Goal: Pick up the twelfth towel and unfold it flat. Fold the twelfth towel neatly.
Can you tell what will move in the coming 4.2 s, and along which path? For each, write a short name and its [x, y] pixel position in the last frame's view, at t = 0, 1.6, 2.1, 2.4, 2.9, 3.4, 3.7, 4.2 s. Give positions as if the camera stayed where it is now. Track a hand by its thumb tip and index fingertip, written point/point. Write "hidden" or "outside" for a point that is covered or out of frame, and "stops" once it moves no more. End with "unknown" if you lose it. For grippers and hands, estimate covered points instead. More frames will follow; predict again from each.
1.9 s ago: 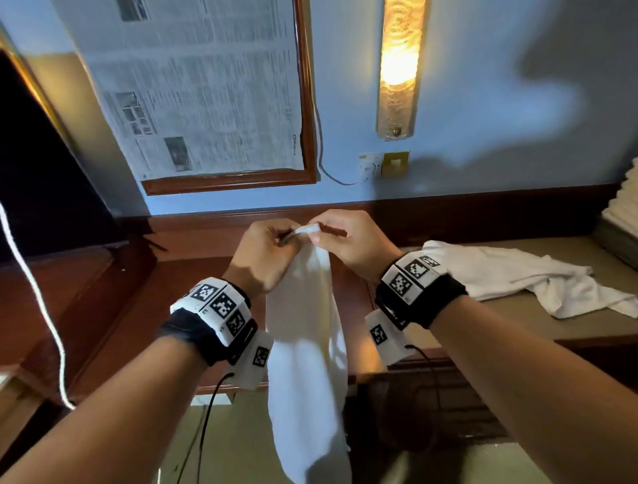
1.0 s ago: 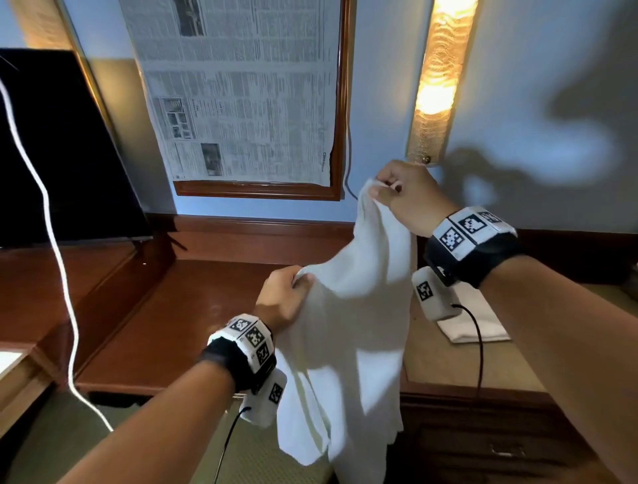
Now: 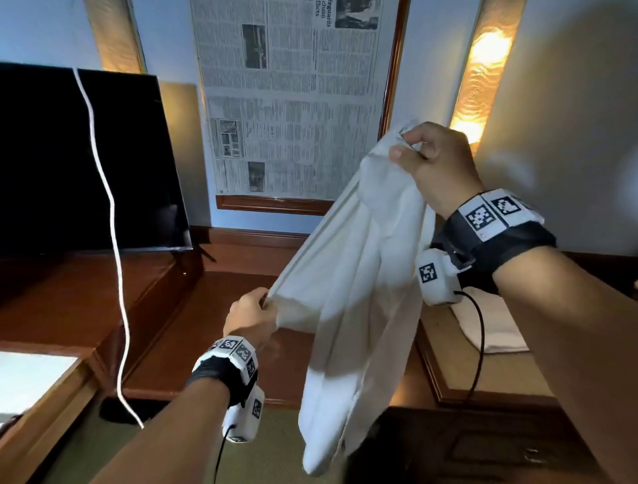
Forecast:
white hotel towel: [359, 294] [310, 408] [307, 358] [309, 337] [312, 339] [310, 329] stops
left hand: [269, 306]/[275, 306] [160, 332]/[178, 331] [172, 291]/[183, 289] unknown
right hand: [394, 147]/[398, 140] [488, 374]/[484, 366] [464, 317]/[460, 313] [427, 271]/[428, 272] [366, 340]/[375, 332] [363, 326]/[374, 315] [360, 353]/[371, 339] [359, 357]/[371, 344]

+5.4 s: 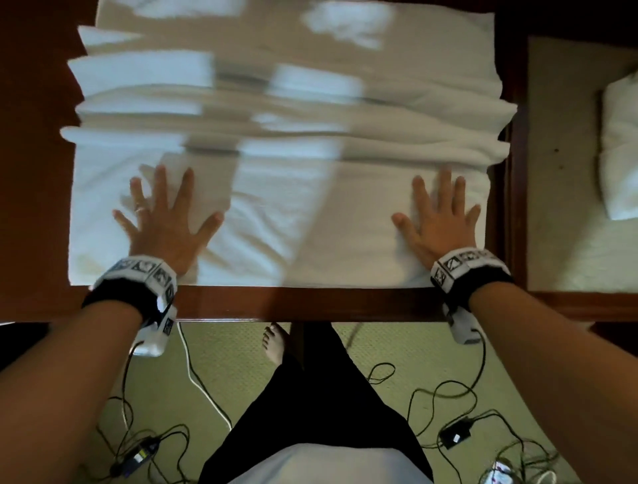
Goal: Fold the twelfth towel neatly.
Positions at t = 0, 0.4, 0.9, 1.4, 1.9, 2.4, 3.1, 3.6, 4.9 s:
white hotel towel: [287, 145] [283, 164] [275, 169] [271, 173] [270, 172] [276, 181] [282, 185] [292, 186] [299, 209]
left hand: [221, 217]/[193, 177] [193, 305]/[157, 263] [246, 278]/[216, 236] [245, 273]/[216, 230] [234, 286]/[203, 247] [224, 297]/[189, 256] [225, 294]/[190, 254] [234, 342]/[211, 275] [97, 252]/[102, 272]
right hand: [397, 216]/[417, 180] [424, 289]/[441, 261] [486, 297]/[486, 299] [383, 257]/[383, 256] [431, 295]/[445, 286] [399, 258]/[409, 246] [478, 340]/[489, 341] [360, 343]/[376, 278] [498, 241]/[489, 234]

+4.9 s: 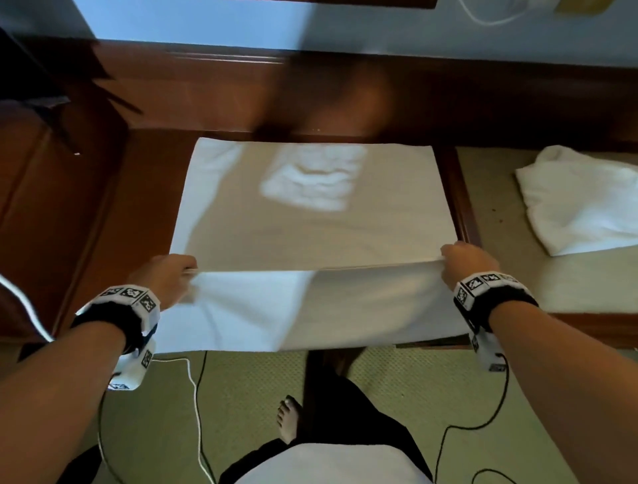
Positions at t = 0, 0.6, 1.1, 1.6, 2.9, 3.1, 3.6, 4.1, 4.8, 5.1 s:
white hotel towel: [314, 245] [314, 223] [313, 234] [309, 236] [317, 247] [317, 247] [321, 251] [322, 226] [313, 265] [316, 268]
left hand: [182, 275]/[185, 286] [200, 223]/[206, 228] [254, 301]/[243, 273] [288, 300]/[274, 269] [247, 276]/[238, 263] [247, 239]/[238, 236] [258, 180]/[255, 159] [249, 151]/[245, 149] [215, 287]/[211, 280] [234, 331]/[240, 298]
right hand: [453, 262]/[449, 260] [432, 223]/[429, 219] [392, 295]/[401, 268] [334, 297]/[337, 268] [362, 282]/[363, 261] [379, 243]/[381, 235] [385, 176]/[380, 158] [392, 148]/[392, 142] [420, 261]/[426, 256] [442, 324]/[431, 300]

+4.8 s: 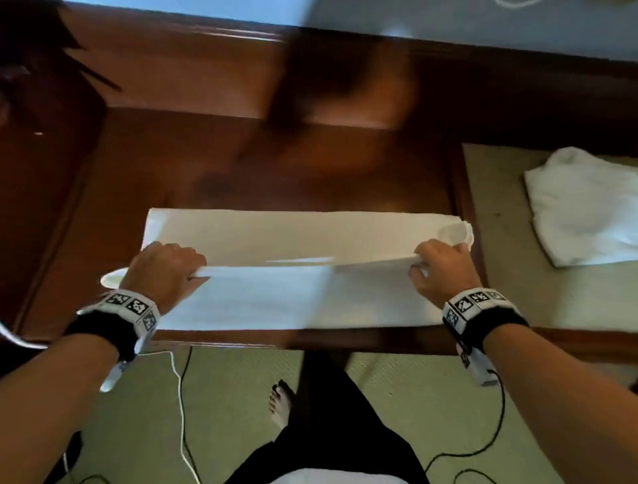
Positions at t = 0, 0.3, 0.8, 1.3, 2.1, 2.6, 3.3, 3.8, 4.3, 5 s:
white hotel towel: [299, 269] [304, 270] [301, 270] [306, 274] [297, 277] [291, 281] [274, 280] [414, 198] [396, 240] [392, 246]
left hand: [191, 289]/[186, 281] [212, 335]/[220, 299] [211, 336]/[225, 297] [148, 343]/[161, 311] [253, 289]/[237, 256] [296, 291]/[278, 258] [278, 288]/[259, 260] [309, 284]/[302, 278] [339, 281]/[346, 252] [318, 286]/[330, 274]
right hand: [416, 270]/[422, 265] [435, 336]/[425, 309] [425, 332]/[414, 296] [359, 336]/[353, 318] [299, 301]/[305, 269] [424, 301]/[438, 275] [424, 286]/[430, 285] [509, 100]/[519, 92] [389, 319]/[384, 285] [408, 335]/[410, 316]

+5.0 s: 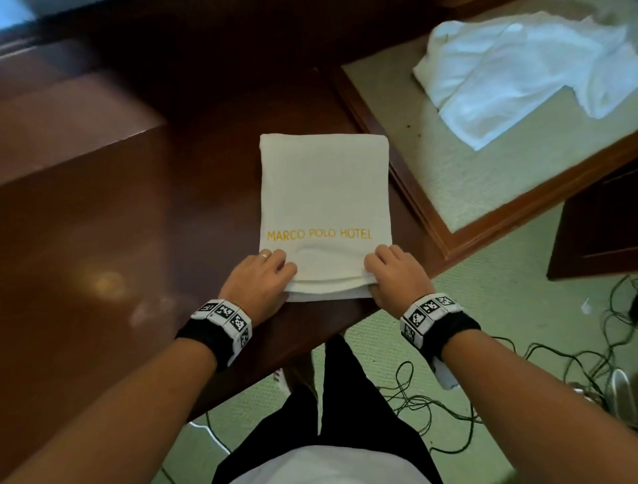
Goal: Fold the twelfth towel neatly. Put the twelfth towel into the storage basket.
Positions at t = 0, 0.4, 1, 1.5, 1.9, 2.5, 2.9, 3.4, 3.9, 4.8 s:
white hotel towel: [325, 215] [328, 223] [329, 226] [330, 227] [329, 231] [383, 241] [621, 154] outside outside outside
left hand: [276, 294]/[280, 277] [287, 319]/[288, 301] [303, 274]/[288, 242] [306, 213]/[288, 180] [304, 260]/[268, 248] [355, 229]/[334, 224] [616, 127]/[590, 121] outside outside outside
right hand: [381, 290]/[374, 272] [384, 307]/[385, 292] [366, 271]/[373, 241] [366, 206]/[370, 178] [368, 253]/[390, 248] [420, 241]/[435, 239] outside outside outside outside

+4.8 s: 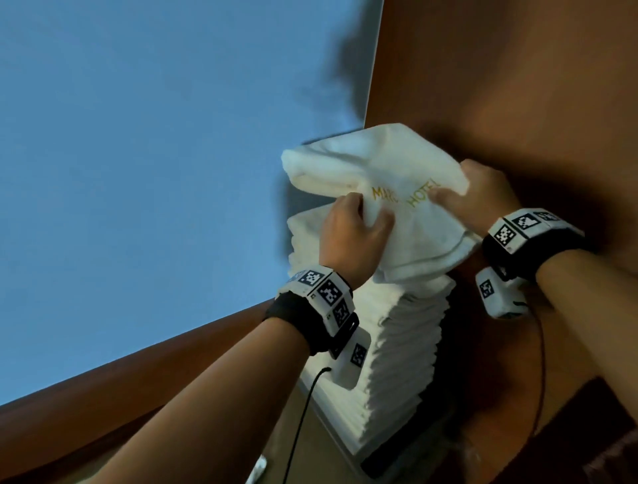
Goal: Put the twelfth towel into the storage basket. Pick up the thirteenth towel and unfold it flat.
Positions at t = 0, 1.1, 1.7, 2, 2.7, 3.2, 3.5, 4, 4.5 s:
white hotel towel: [394, 200] [368, 230] [365, 230] [355, 228] [355, 228] hidden hidden hidden hidden
white hotel towel: [273, 426] [273, 426] [273, 426] [273, 426] [273, 426] [273, 426] outside outside outside
left hand: [388, 207]/[371, 215] [360, 237]/[340, 216] [351, 240]/[334, 220] [295, 278]/[280, 269] outside outside outside outside unknown
right hand: [432, 193]/[452, 189] [366, 252]/[369, 233] [375, 259]/[380, 250] [383, 260]/[395, 276] outside outside outside outside unknown

